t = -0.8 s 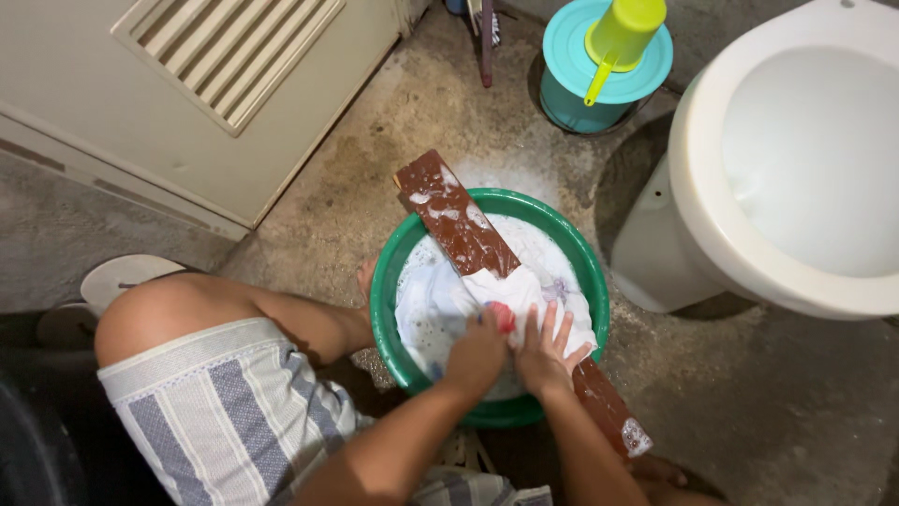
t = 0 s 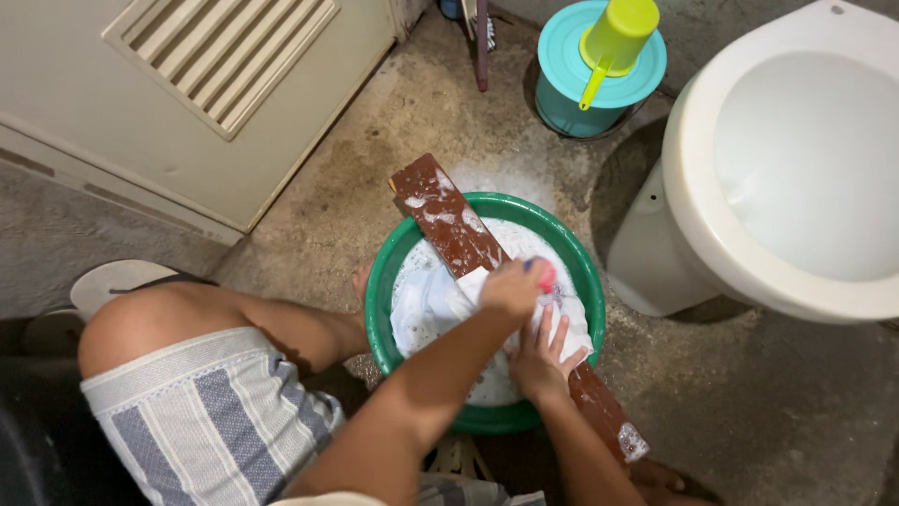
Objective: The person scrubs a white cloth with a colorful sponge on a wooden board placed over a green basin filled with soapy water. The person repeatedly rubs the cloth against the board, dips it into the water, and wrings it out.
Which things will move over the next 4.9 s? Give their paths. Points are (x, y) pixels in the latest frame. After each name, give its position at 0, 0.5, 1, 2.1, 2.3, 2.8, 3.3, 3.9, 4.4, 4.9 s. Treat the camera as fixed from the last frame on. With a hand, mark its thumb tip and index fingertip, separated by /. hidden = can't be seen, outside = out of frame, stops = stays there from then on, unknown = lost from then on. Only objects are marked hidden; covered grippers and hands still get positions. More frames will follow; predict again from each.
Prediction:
pink and blue sponge: (542, 274) (513, 282) (479, 288) (492, 284) (516, 278) (485, 286) (513, 295) (491, 288) (508, 317) (543, 272)
white cloth: (545, 309) (551, 311) (540, 311) (541, 309) (547, 308) (541, 306) (545, 316) (538, 328) (542, 333) (556, 332)
left hand: (536, 288)/(535, 270) (507, 295)/(510, 266) (474, 296)/(480, 275) (491, 294)/(484, 278) (513, 286)/(510, 265) (478, 299)/(480, 278) (507, 307)/(506, 290) (490, 311)/(477, 284) (507, 338)/(490, 307) (552, 286)/(531, 267)
right hand: (509, 346)/(530, 312) (508, 345)/(515, 307) (509, 345)/(515, 308) (509, 349)/(515, 312) (510, 346)/(515, 310) (509, 348)/(514, 312) (512, 353)/(515, 317) (550, 369)/(556, 372) (550, 360)/(549, 363) (555, 382)/(554, 380)

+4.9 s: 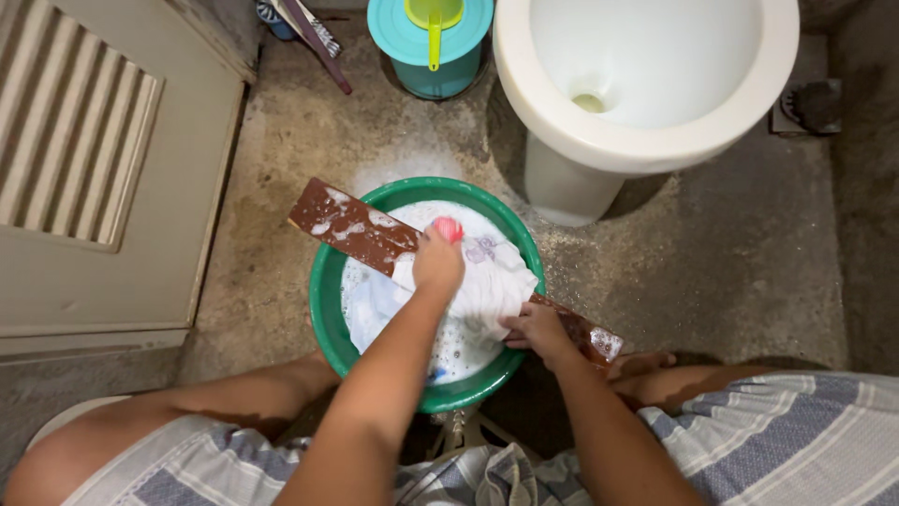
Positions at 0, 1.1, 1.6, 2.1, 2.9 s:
pink and blue sponge: (447, 231) (486, 288) (481, 325) (511, 262) (383, 270)
white cloth: (485, 277) (465, 278) (467, 282) (457, 272) (469, 278)
left hand: (460, 239)/(435, 232) (484, 305)/(475, 291) (494, 337)/(470, 327) (508, 281)/(501, 275) (396, 273)/(369, 274)
right hand: (503, 320)/(503, 319) (518, 325)/(505, 313) (522, 320)/(510, 309) (518, 319)/(509, 313) (496, 323)/(489, 320)

